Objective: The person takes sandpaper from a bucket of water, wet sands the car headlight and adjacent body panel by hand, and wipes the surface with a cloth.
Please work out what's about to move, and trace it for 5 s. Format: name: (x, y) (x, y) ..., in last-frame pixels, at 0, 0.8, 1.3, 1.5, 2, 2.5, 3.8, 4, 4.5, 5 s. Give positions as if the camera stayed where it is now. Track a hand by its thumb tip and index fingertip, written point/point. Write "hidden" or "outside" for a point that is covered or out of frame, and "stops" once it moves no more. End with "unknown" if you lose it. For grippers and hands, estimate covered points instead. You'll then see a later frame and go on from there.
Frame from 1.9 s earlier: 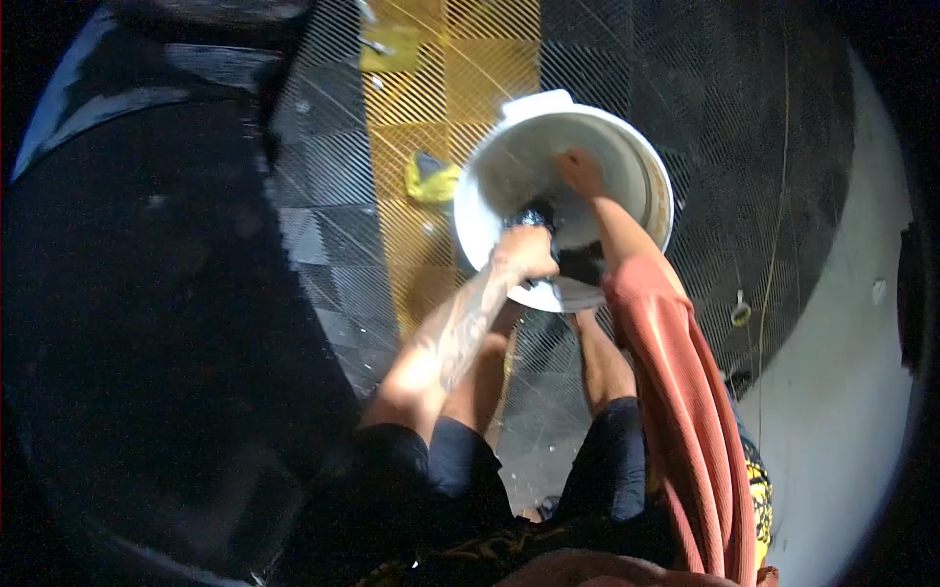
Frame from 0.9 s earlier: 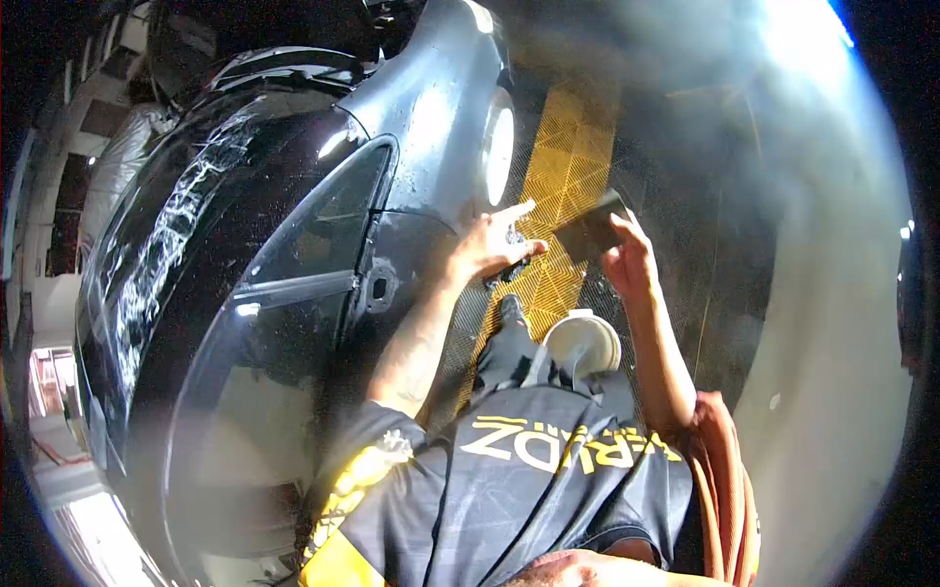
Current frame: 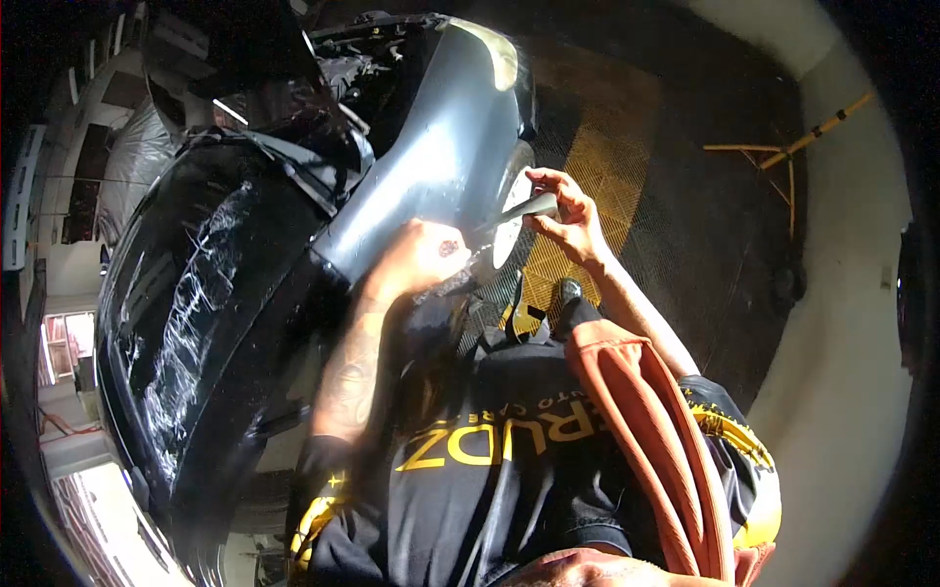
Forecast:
grey-blue cloth: (448, 276) (450, 143) (446, 78) (456, 81) (472, 30) (426, 136) (431, 128) stops
dark sandpaper pad: (529, 208) (518, 146) (474, 74) (476, 59) (526, 58) (462, 37) (455, 31) (454, 33) (456, 40) (453, 32)
left hand: (467, 254)/(456, 251) (459, 196)/(444, 153) (444, 92)/(440, 73) (470, 97)/(450, 70) (472, 31)/(462, 25) (422, 144)/(402, 128) (427, 138)/(408, 127) (430, 134)/(408, 123) (426, 142)/(407, 130) (430, 143)/(409, 133)
right hand: (527, 222)/(530, 195) (529, 147)/(528, 136) (471, 85)/(470, 60) (473, 70)/(473, 51) (527, 69)/(527, 46) (458, 50)/(453, 34) (448, 45)/(448, 31) (445, 46)/(447, 32) (449, 57)/(444, 40) (450, 53)/(445, 32)

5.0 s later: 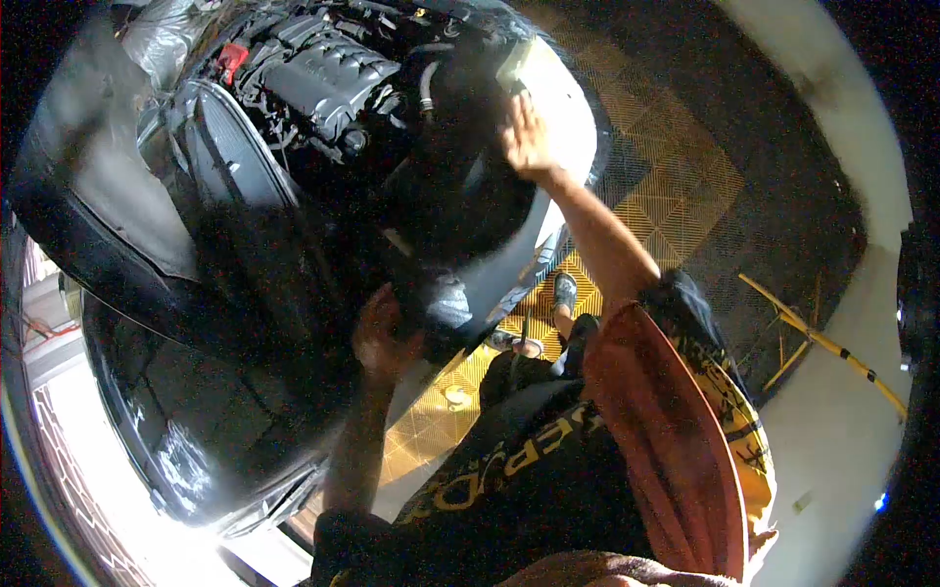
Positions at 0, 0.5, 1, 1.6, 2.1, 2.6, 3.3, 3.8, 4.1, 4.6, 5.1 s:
grey-blue cloth: (436, 305) (430, 309) (436, 303) (437, 302) (433, 307) (437, 309) (438, 308) (472, 252) (464, 247) (444, 295) (448, 301)
dark sandpaper pad: (519, 122) (512, 165) (514, 116) (519, 108) (516, 155) (515, 146) (510, 133) (519, 182) (528, 165) (500, 187) (512, 115)
left hand: (419, 333)/(398, 311) (418, 322)/(396, 307) (419, 326)/(395, 303) (419, 323)/(397, 306) (418, 324)/(397, 303) (420, 329)/(398, 307) (420, 323)/(400, 306) (458, 257)/(460, 226) (450, 245)/(444, 233) (429, 305)/(419, 283) (430, 313)/(421, 285)
right hand: (503, 139)/(508, 107) (492, 194)/(497, 151) (498, 136)/(500, 102) (502, 114)/(508, 88) (491, 180)/(503, 136) (493, 171)/(496, 132) (489, 163)/(493, 129) (507, 210)/(508, 175) (502, 195)/(509, 156) (479, 212)/(488, 163) (488, 136)/(497, 105)

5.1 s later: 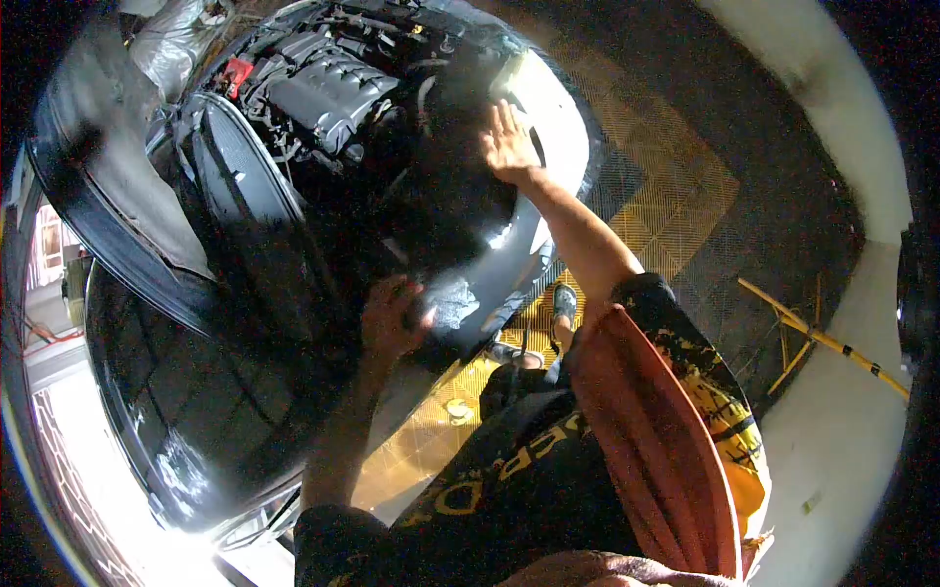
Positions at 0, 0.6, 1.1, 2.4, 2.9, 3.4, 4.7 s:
grey-blue cloth: (445, 305) (449, 307) (435, 299) (445, 303) (438, 287) (429, 298) (441, 284)
dark sandpaper pad: (505, 126) (513, 123) (493, 178) (517, 145) (498, 183) (477, 224) (518, 222)
left hand: (428, 317)/(419, 289) (434, 316)/(419, 290) (436, 311)/(418, 285) (434, 313)/(421, 284) (434, 313)/(419, 282) (439, 294)/(420, 260) (474, 117)/(468, 111)
right hand: (482, 146)/(490, 116) (496, 138)/(500, 109) (474, 212)/(482, 168) (494, 161)/(509, 128) (475, 208)/(490, 165) (461, 255)/(463, 208) (493, 244)/(511, 204)

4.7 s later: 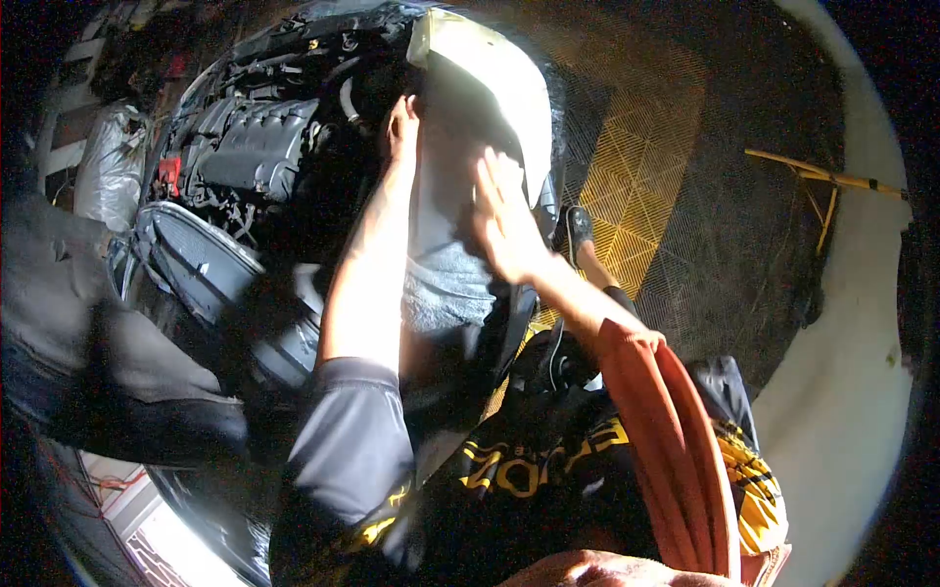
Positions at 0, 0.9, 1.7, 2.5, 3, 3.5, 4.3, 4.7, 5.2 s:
dark sandpaper pad: (499, 181) (466, 115) (453, 106) (462, 158) (458, 109) (475, 161) (461, 176) (463, 188) (485, 106)
left hand: (407, 97)/(399, 94) (410, 101)/(411, 109) (405, 127)/(397, 115) (411, 106)/(411, 105) (408, 102)/(406, 106) (410, 100)/(408, 110) (406, 107)/(414, 115) (398, 115)/(394, 125) (393, 110)/(396, 122)
right hand: (483, 217)/(482, 164) (456, 168)/(448, 120) (435, 138)/(436, 96) (441, 173)/(437, 134) (438, 161)/(438, 117) (460, 193)/(457, 143) (446, 194)/(442, 144) (452, 208)/(441, 158) (472, 139)/(466, 99)

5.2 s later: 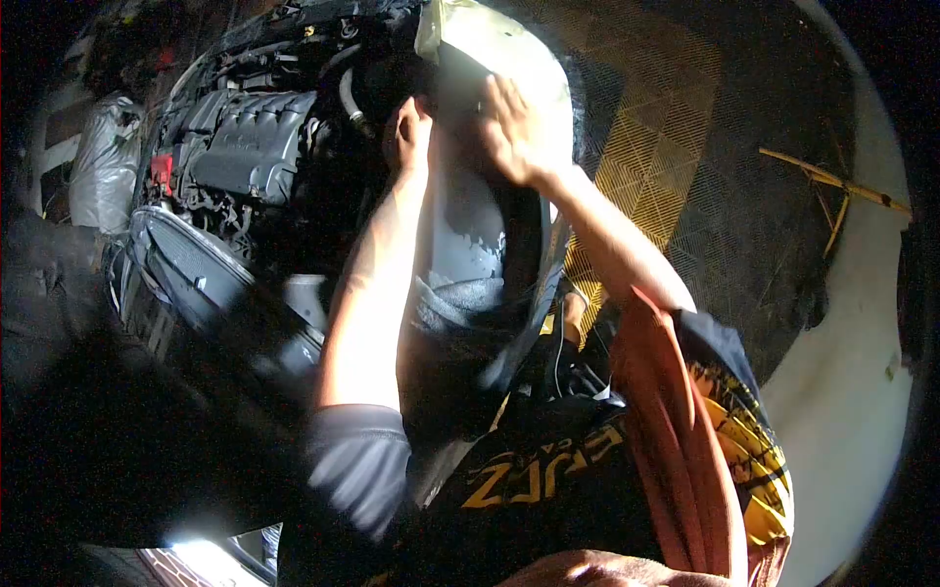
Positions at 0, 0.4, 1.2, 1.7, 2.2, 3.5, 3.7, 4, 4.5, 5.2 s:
dark sandpaper pad: (507, 110) (499, 107) (481, 132) (484, 109) (459, 65) (523, 165) (522, 225) (517, 156) (509, 225) (523, 247)
left hand: (399, 105)/(402, 118) (408, 101)/(415, 110) (415, 104)/(420, 103) (410, 101)/(415, 95) (411, 106)/(421, 103) (415, 98)/(416, 106) (412, 95)/(420, 103) (417, 96)/(415, 111) (411, 96)/(412, 105) (419, 96)/(415, 101)
right hand: (491, 147)/(485, 102) (487, 147)/(487, 95) (458, 177)/(455, 121) (455, 126)/(462, 80) (439, 99)/(441, 59) (509, 191)/(509, 137) (508, 252)/(508, 195) (502, 212)/(503, 153) (503, 255)/(496, 197) (508, 266)/(514, 209)

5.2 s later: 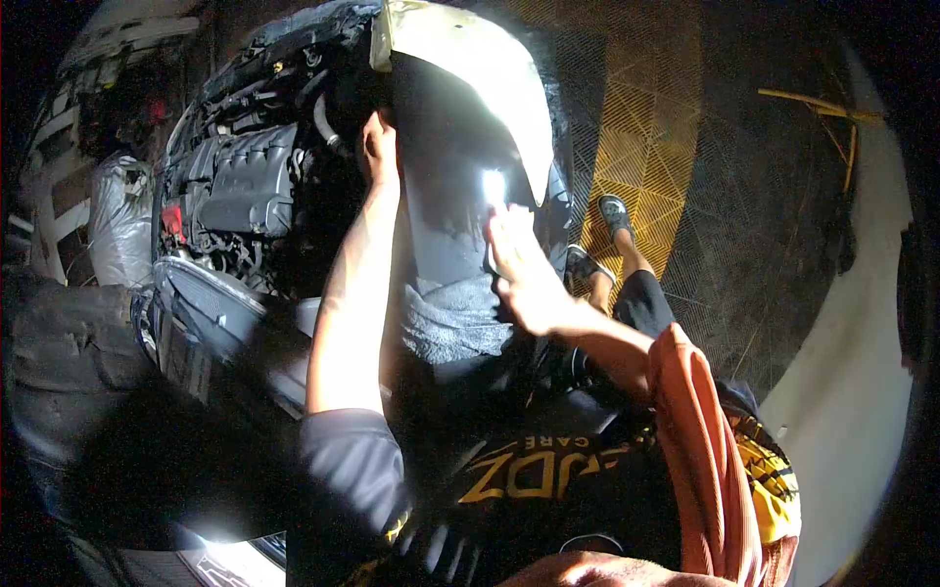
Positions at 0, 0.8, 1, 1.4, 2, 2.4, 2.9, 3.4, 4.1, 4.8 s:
dark sandpaper pad: (507, 238) (503, 179) (516, 237) (514, 259) (500, 170) (505, 192) (519, 253) (497, 154) (493, 145) (515, 193)
right hand: (496, 259)/(489, 201) (492, 223)/(499, 157) (498, 274)/(507, 213) (498, 278)/(504, 218) (488, 219)/(492, 160) (493, 241)/(496, 181) (503, 280)/(508, 220) (489, 192)/(491, 134) (477, 188)/(490, 131) (499, 230)/(507, 171)

